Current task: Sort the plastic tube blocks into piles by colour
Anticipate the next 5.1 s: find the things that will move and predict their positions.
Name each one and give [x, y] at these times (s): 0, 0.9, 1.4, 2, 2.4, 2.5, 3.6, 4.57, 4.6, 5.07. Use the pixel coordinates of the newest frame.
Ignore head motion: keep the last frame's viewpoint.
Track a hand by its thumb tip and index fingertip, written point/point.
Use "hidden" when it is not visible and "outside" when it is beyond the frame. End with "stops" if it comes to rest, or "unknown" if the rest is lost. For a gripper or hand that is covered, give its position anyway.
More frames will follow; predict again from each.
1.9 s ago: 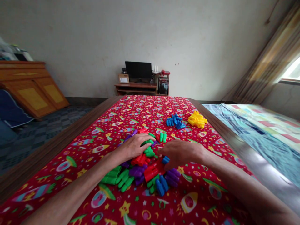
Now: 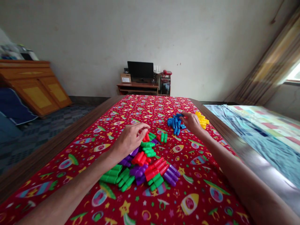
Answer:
left hand: [147, 129]/[149, 129] [127, 130]/[129, 131] stops
right hand: [180, 117]/[178, 117] [176, 130]/[176, 121] [177, 128]/[177, 118] [176, 127]/[176, 118] [172, 126]/[173, 119] [167, 126]/[166, 119] [167, 118]/[171, 115] [161, 143]/[158, 137] [162, 142]/[159, 136] [179, 133]/[179, 130]

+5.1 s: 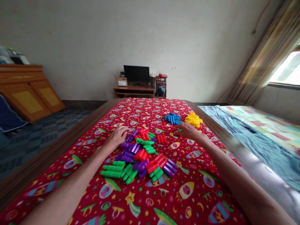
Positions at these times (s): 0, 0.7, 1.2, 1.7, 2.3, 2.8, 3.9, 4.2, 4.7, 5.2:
green tube block: [148, 142] [161, 131] [179, 132] [198, 132] [198, 132] [198, 132] hidden hidden hidden hidden
green tube block: [139, 141] [139, 141] [139, 141] [139, 141] [139, 141] [150, 130] [190, 131] [193, 133] hidden hidden
green tube block: [150, 149] [150, 149] [150, 149] [150, 149] [150, 149] [150, 149] [151, 152] [151, 144] [168, 133] [193, 134]
left hand: [126, 132]/[129, 131] [126, 132]/[129, 132] [126, 132]/[129, 131] [126, 132]/[129, 131] [140, 136]/[142, 132] [151, 131]/[150, 131] [151, 157]/[153, 151] [150, 145]/[153, 145] [154, 137]/[152, 138] [151, 135]/[156, 132]
right hand: [175, 132]/[176, 129] [163, 132]/[160, 132] [180, 136]/[176, 132] unknown

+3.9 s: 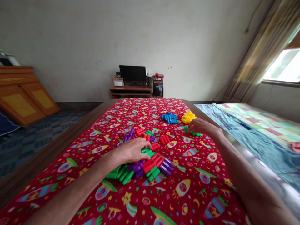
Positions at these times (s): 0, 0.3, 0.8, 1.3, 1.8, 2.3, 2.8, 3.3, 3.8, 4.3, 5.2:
green tube block: [148, 152] [148, 144] [164, 132] [190, 133] [190, 133] [190, 133] [190, 133] hidden hidden hidden hidden
green tube block: [149, 133] [149, 133] [149, 133] [150, 133] [151, 132] [153, 131] [198, 121] hidden hidden hidden hidden
green tube block: [153, 174] [153, 174] [153, 174] [153, 174] [153, 174] [153, 174] [153, 174] [153, 174] [151, 176] [155, 149] hidden
green tube block: [122, 173] [122, 173] [122, 173] [122, 173] [122, 173] [122, 173] [122, 173] [122, 173] [122, 173] [122, 173] [129, 159]
purple tube block: [152, 139] [152, 139] [152, 139] [152, 139] [158, 134] [167, 144] stops
left hand: [148, 157]/[150, 151] [147, 145]/[149, 144] [150, 137]/[149, 138] [148, 135]/[153, 132] [151, 134]/[154, 134] [155, 135]/[153, 133] [145, 129]/[146, 128] [131, 136]/[133, 133] [132, 146]/[136, 142] [135, 148]/[137, 148] [127, 154]/[128, 155]
right hand: [189, 129]/[190, 129] [186, 123]/[187, 126] [166, 132]/[172, 136] [188, 128]/[187, 127] [157, 139]/[157, 135] [157, 136]/[156, 128] [201, 122]/[200, 122] [191, 122]/[194, 123] [154, 181]/[143, 167] [158, 147]/[154, 149] [198, 123]/[194, 122]

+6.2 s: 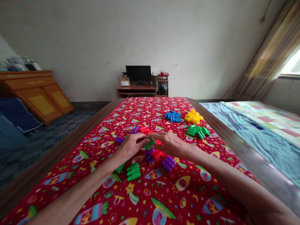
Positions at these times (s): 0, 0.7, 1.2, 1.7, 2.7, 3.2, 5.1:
green tube block: [150, 143] [200, 121] hidden hidden hidden hidden hidden
green tube block: hidden [117, 166] [121, 155] [162, 140] [199, 126] hidden hidden
green tube block: hidden [108, 168] [108, 157] [152, 137] [151, 144] [159, 139] hidden
left hand: [150, 140]/[149, 142] [111, 173]/[119, 164] [117, 156]/[121, 149] [155, 141]/[152, 135] [152, 144]/[151, 144] [154, 144]/[154, 142] [146, 140]/[149, 141]
right hand: [154, 145]/[150, 140] [201, 121]/[198, 120] [193, 116]/[194, 120] [159, 137]/[158, 138] [198, 119]/[197, 122] [167, 139]/[168, 141] [206, 128]/[204, 128]

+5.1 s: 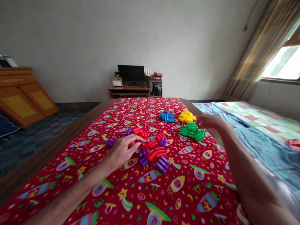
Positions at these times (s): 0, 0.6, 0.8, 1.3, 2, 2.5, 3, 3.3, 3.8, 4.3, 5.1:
red tube block: [160, 137] [158, 141] [160, 140] [164, 129] [165, 129] [165, 129] hidden hidden hidden hidden hidden
red tube block: [153, 144] [153, 144] [153, 144] [153, 144] [167, 138] hidden hidden hidden hidden hidden hidden
red tube block: [150, 156] [150, 156] [150, 156] [150, 156] [150, 156] [150, 156] [150, 156] [150, 156] [133, 157] [140, 147] [166, 131]
red tube block: hidden hidden hidden hidden [132, 142] [139, 146] [142, 148] [143, 146] [159, 134] hidden hidden
left hand: [140, 142]/[143, 143] [148, 158]/[153, 157] [139, 150]/[144, 150] [131, 146]/[136, 148] [134, 140]/[135, 139] [139, 146]/[143, 141] [142, 149]/[144, 145] [142, 147]/[143, 142] [138, 162]/[139, 152] [144, 149]/[144, 138] [140, 148]/[144, 142]
right hand: [199, 128]/[197, 127] [160, 145]/[154, 141] [161, 141]/[154, 137] [164, 133]/[160, 130] [165, 130]/[162, 128] [166, 142]/[164, 141] [163, 131]/[158, 133] [159, 133]/[156, 135] [162, 136]/[161, 136] [159, 134]/[163, 136] [172, 133]/[174, 138]

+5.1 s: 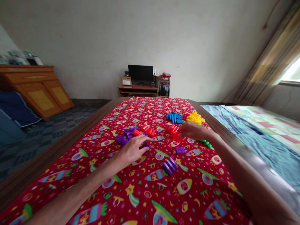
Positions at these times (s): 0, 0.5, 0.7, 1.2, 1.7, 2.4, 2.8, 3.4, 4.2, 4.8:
red tube block: [136, 133] [138, 137] [137, 138] [154, 139] [171, 133] hidden hidden hidden hidden hidden
red tube block: hidden [137, 143] [137, 143] [137, 143] [138, 143] [167, 129] [174, 130] hidden hidden hidden
red tube block: [150, 132] [150, 132] [150, 132] [150, 132] [150, 132] [150, 132] [150, 132] [150, 132] [160, 140] [170, 129]
red tube block: [145, 129] [145, 129] [145, 129] [145, 129] [145, 129] [145, 129] [145, 129] [145, 129] [147, 135] [149, 139]
left hand: [147, 146]/[152, 141] [135, 136]/[140, 135] [136, 138]/[141, 138] [151, 139]/[149, 137] [138, 146]/[142, 138] [153, 142]/[154, 137] [147, 147]/[151, 142] [147, 135]/[149, 125] [159, 139]/[162, 135] [153, 136]/[155, 130]
right hand: [180, 134]/[181, 138] [173, 130]/[175, 134] [166, 137]/[169, 143] [158, 142]/[156, 139] [172, 129]/[172, 130] [170, 128]/[166, 126] [184, 128]/[184, 131] [174, 128]/[176, 133] [160, 143]/[155, 138] [165, 130]/[163, 125]

